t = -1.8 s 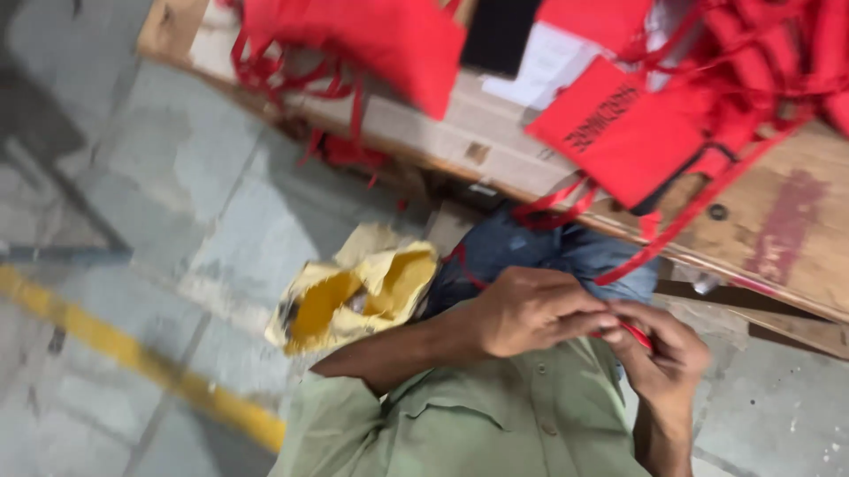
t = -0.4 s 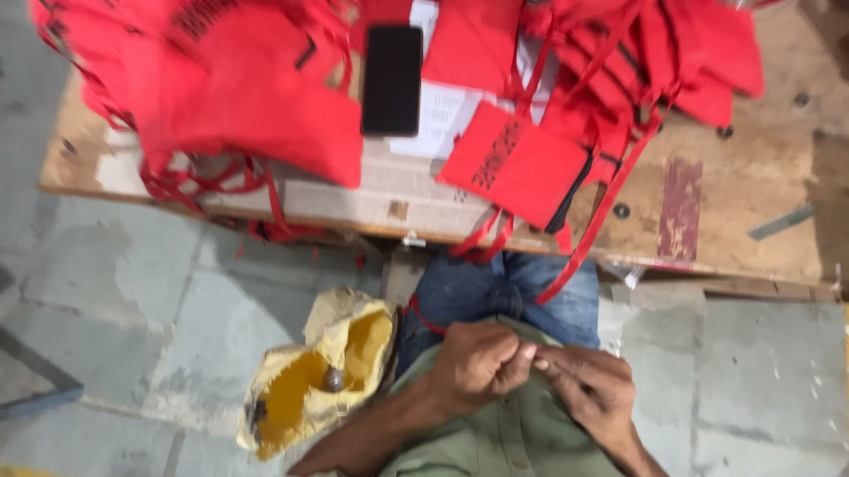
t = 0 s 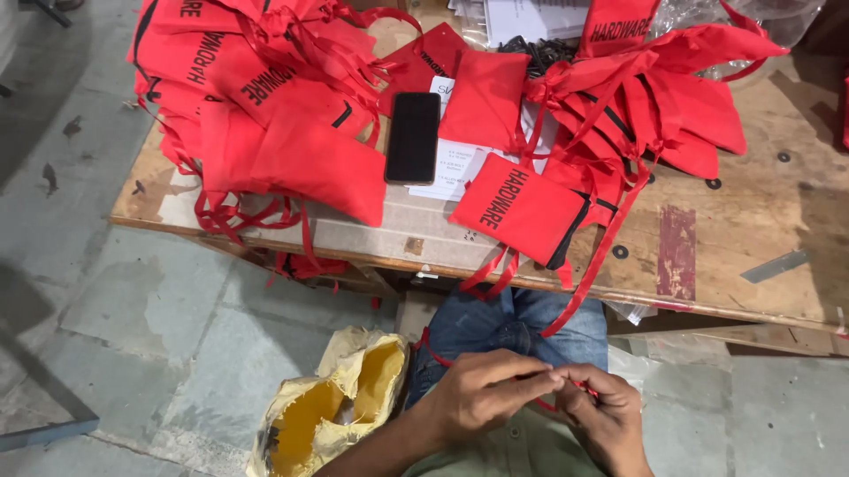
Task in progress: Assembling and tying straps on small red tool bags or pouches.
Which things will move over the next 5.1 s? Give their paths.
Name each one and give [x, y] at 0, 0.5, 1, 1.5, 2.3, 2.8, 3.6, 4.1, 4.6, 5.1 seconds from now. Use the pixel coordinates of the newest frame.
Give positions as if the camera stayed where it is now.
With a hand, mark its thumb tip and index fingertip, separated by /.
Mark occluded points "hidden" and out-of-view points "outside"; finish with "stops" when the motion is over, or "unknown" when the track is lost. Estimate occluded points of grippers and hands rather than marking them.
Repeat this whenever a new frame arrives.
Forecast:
red HARDWARE zipper pouch: [520, 209] [520, 209] [520, 209] [520, 209] [520, 209] [520, 209] [520, 209] [520, 209] [520, 240] [510, 245]
red fabric strap: [550, 401] [544, 400] [544, 393] [543, 388] [552, 392] [564, 396] [564, 396] [555, 367] [536, 358] [524, 356]
left hand: [542, 389]/[554, 367] [540, 379]/[527, 369] [546, 378]/[505, 389] [531, 400]/[540, 378] [534, 382]/[503, 391] [520, 404]/[540, 388] [541, 382]/[515, 389] [569, 307]/[554, 276] [522, 325]/[523, 316] [517, 331]/[520, 320]
right hand: [566, 388]/[556, 374] [548, 385]/[542, 372] [555, 384]/[555, 371] [558, 389]/[548, 387] [542, 397]/[539, 385] [548, 402]/[538, 395] [549, 401]/[544, 390] [606, 344]/[600, 338] [573, 328]/[567, 322] [549, 323]/[538, 315]

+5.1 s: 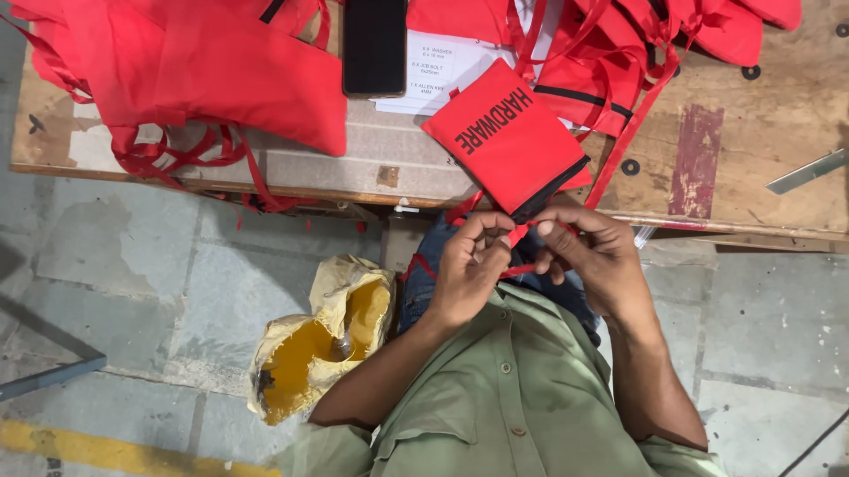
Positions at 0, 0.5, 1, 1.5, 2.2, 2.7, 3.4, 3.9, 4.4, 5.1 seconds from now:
red HARDWARE zipper pouch: [505, 140] [504, 147] [507, 146] [497, 149] [480, 151] [482, 146] [480, 147] [477, 154] [474, 155] [483, 151]
red fabric strap: [519, 269] [533, 250] [544, 255] [543, 254] [551, 247] [558, 244] [552, 246] [558, 250] stops
left hand: [510, 241]/[514, 228] [507, 240]/[511, 222] [521, 241]/[519, 216] [517, 216]/[523, 210] [529, 235]/[526, 212] [540, 242]/[528, 210] [538, 236]/[521, 217] [533, 241]/[521, 215] [525, 236]/[527, 208] [535, 236]/[518, 228]
right hand: [547, 231]/[535, 222] [590, 175]/[582, 171] [596, 189]/[589, 180] [600, 190]/[592, 185] [599, 190]/[591, 184] [604, 193]/[600, 185] [587, 203]/[581, 195] [595, 205]/[590, 197] stops

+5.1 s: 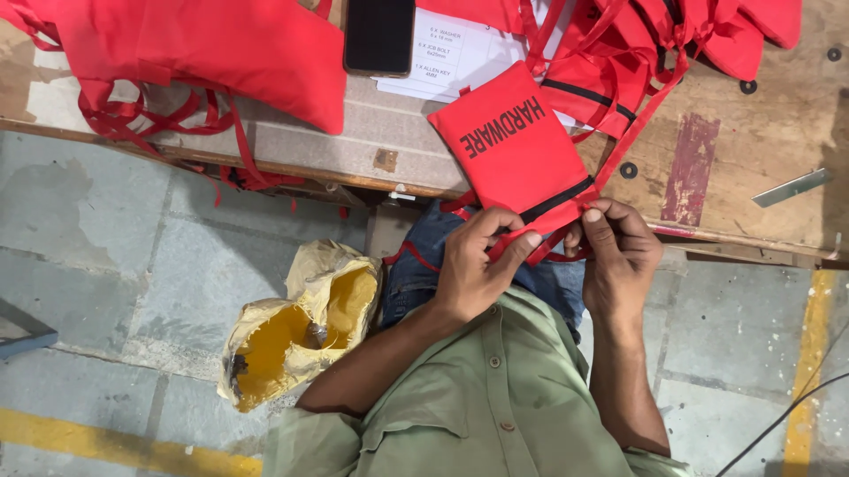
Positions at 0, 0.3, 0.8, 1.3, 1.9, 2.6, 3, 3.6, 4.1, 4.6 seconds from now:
red HARDWARE zipper pouch: [513, 151] [513, 152] [514, 156] [515, 156] [519, 149] [518, 150] [518, 150] [517, 151] [519, 147] [531, 148]
red fabric strap: [558, 256] [559, 258] [558, 261] [528, 276] [541, 282] [525, 277] [519, 266] [514, 261] [508, 256] [518, 271]
left hand: [538, 240]/[520, 230] [517, 235]/[512, 202] [507, 250]/[510, 200] [499, 268]/[499, 241] [499, 261]/[503, 243] [501, 257]/[503, 251] [501, 258]/[504, 251] [498, 258]/[497, 246] [489, 244]/[490, 237] [510, 258]/[504, 247]
right hand: [595, 213]/[590, 204] [594, 213]/[589, 204] [598, 211]/[592, 205] [563, 263]/[556, 252] [543, 243]/[535, 236] [549, 269]/[546, 263] [523, 270]/[527, 258] [519, 268]/[540, 223] [510, 267]/[532, 213] [511, 261]/[509, 232]

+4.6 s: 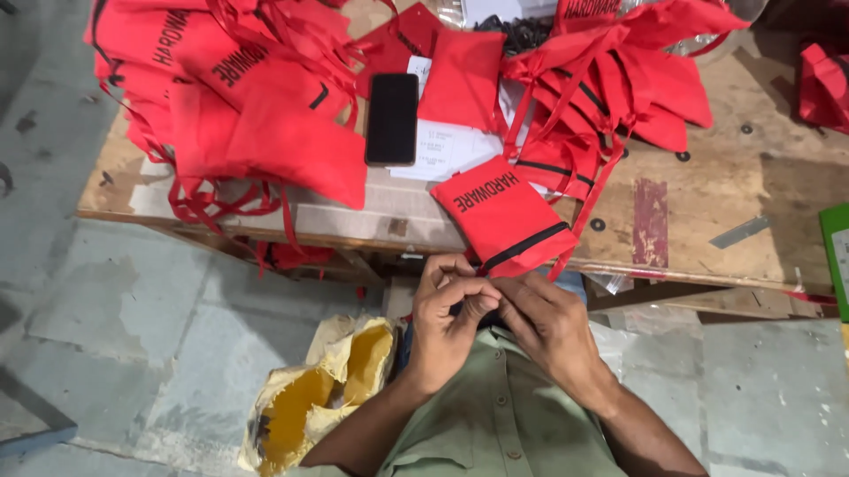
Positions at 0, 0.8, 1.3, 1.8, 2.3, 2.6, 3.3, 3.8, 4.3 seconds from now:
red HARDWARE zipper pouch: [504, 216] [557, 234] [561, 270] [559, 306] [534, 320] [553, 300] [531, 345] [528, 344] [529, 357]
red fabric strap: [507, 312] [517, 321] [548, 302] [558, 276] [521, 286] [541, 270] [538, 277] [556, 309] [559, 316]
left hand: [497, 298]/[492, 291] [549, 304]/[562, 262] [531, 315]/[543, 290] [534, 301]/[544, 300] [517, 271]/[524, 293] [525, 260]/[537, 283] [535, 288]/[541, 279] [543, 291]/[544, 278] [543, 303]/[541, 281]
right hand: [501, 305]/[496, 280] [556, 270]/[545, 267] [538, 309]/[535, 295] [559, 292]/[562, 277] [551, 282]/[552, 269] [573, 273]/[569, 274] [553, 280]/[556, 268] stops

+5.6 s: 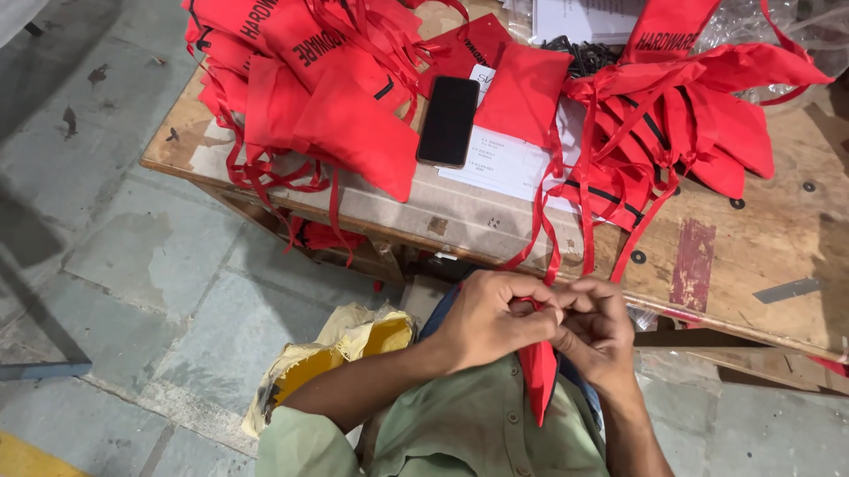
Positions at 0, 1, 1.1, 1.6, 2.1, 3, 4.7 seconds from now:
red HARDWARE zipper pouch: [537, 367] [557, 352] [559, 353] [567, 349] [566, 345] [562, 354] hidden
red fabric strap: [536, 305] [572, 311] [573, 314] [583, 306] [580, 303] [582, 322] hidden
left hand: [552, 323]/[557, 311] [556, 308]/[564, 306] [558, 309]/[567, 309] [553, 303]/[557, 302] [568, 305]/[583, 302] [563, 308]/[584, 287] [563, 298]/[569, 299]
right hand: [550, 328]/[574, 286] [589, 312]/[595, 299] [565, 323]/[579, 300] [614, 304]/[622, 305] [592, 334]/[585, 307] [584, 293]/[585, 286] unknown

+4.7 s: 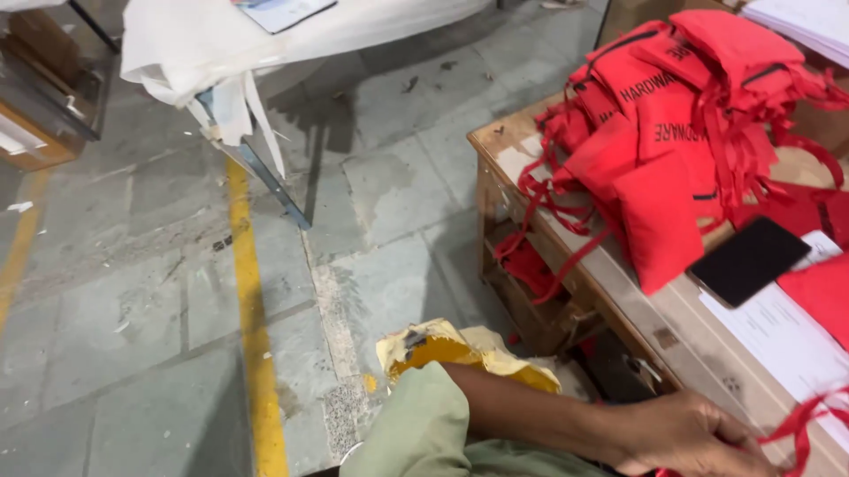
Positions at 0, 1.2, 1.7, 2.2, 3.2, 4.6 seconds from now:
red fabric strap: hidden hidden hidden hidden [800, 476] outside

